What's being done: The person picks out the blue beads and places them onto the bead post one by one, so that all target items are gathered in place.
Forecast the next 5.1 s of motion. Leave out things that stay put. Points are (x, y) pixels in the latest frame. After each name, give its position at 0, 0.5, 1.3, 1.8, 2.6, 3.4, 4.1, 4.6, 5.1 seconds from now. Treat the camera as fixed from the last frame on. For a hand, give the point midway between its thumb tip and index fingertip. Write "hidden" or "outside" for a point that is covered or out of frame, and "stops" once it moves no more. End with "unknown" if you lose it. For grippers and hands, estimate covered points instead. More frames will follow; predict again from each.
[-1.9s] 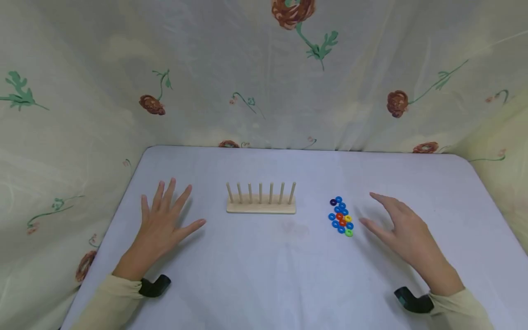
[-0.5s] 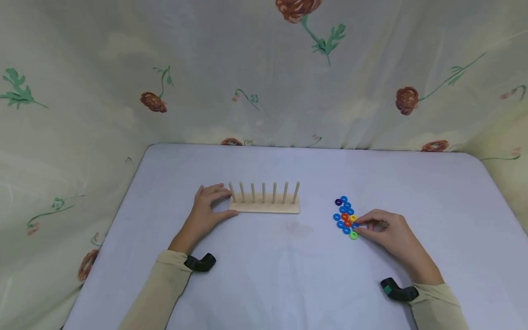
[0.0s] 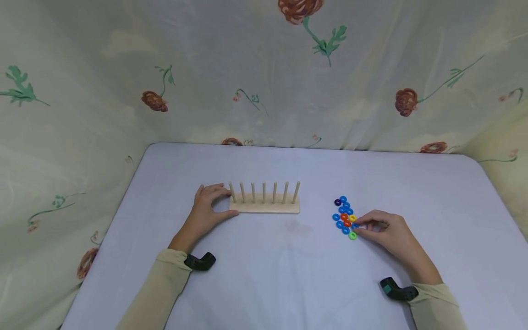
blue ring bead: (355, 225) (357, 224) (354, 222) (337, 207) (270, 182) (230, 179) (230, 182) (234, 201) (234, 201)
right hand: (355, 223) (356, 221) (353, 218) (337, 206) (274, 182) (238, 179) stops

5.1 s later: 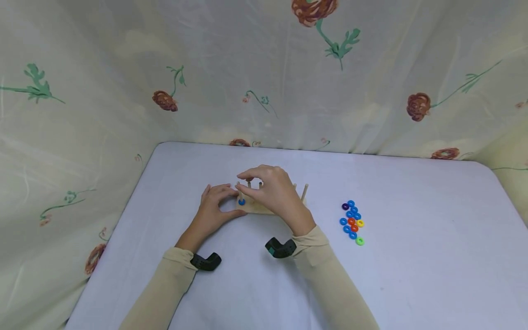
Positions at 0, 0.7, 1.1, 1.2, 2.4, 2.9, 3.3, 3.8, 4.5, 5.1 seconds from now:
right hand: (245, 181) (246, 181) (256, 177) (262, 176) (342, 188) (349, 196) (348, 200) (348, 201) (348, 201) (345, 194)

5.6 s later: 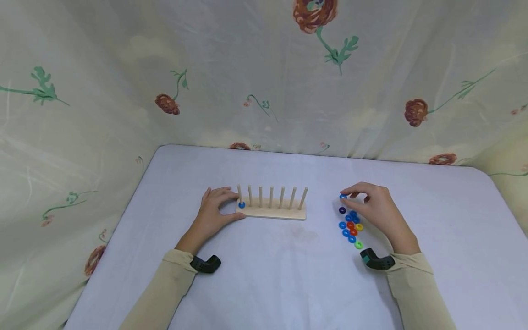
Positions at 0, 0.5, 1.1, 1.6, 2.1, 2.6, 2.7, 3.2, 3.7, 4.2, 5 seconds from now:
blue ring bead: (343, 196) (340, 193) (322, 183) (286, 175) (246, 179) (236, 185) (237, 185) (238, 184) (241, 203) stops
right hand: (342, 196) (340, 193) (322, 184) (289, 177) (251, 180) (243, 184) (242, 184) (244, 184) (242, 179) (243, 180) (265, 172)

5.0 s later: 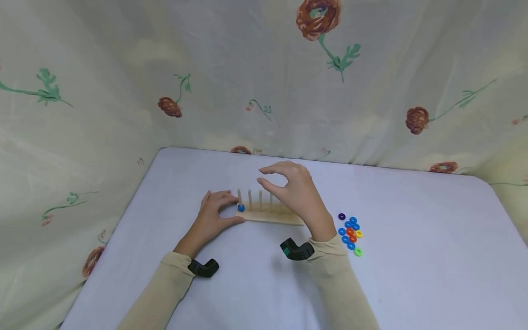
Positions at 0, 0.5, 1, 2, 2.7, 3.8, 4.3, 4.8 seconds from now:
blue ring bead: (356, 226) (356, 226) (356, 226) (356, 226) (356, 224) (353, 218) (350, 214) (342, 207)
right hand: (266, 176) (307, 179) (335, 192) (353, 215) (353, 224) (350, 217) (348, 214) (341, 207)

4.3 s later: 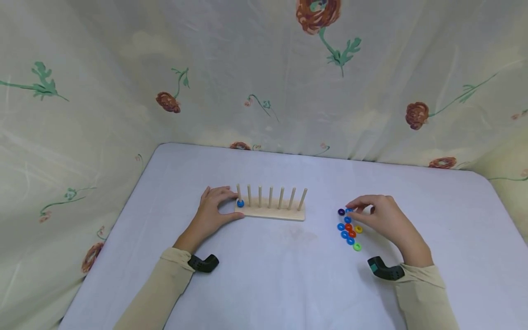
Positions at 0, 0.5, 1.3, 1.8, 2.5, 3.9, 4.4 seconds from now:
blue ring bead: (349, 210) (341, 203) (309, 184) (276, 181) (240, 182) (241, 200) (241, 200)
right hand: (347, 210) (340, 203) (311, 185) (279, 181) (245, 181) (242, 177) (244, 176)

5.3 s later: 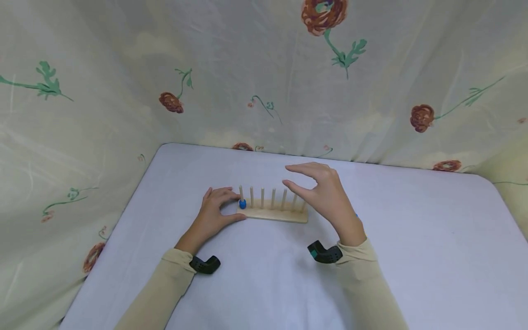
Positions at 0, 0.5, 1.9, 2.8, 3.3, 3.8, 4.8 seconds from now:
right hand: (289, 175) (323, 185) (355, 208) (352, 215) (352, 214) (353, 211) (350, 208)

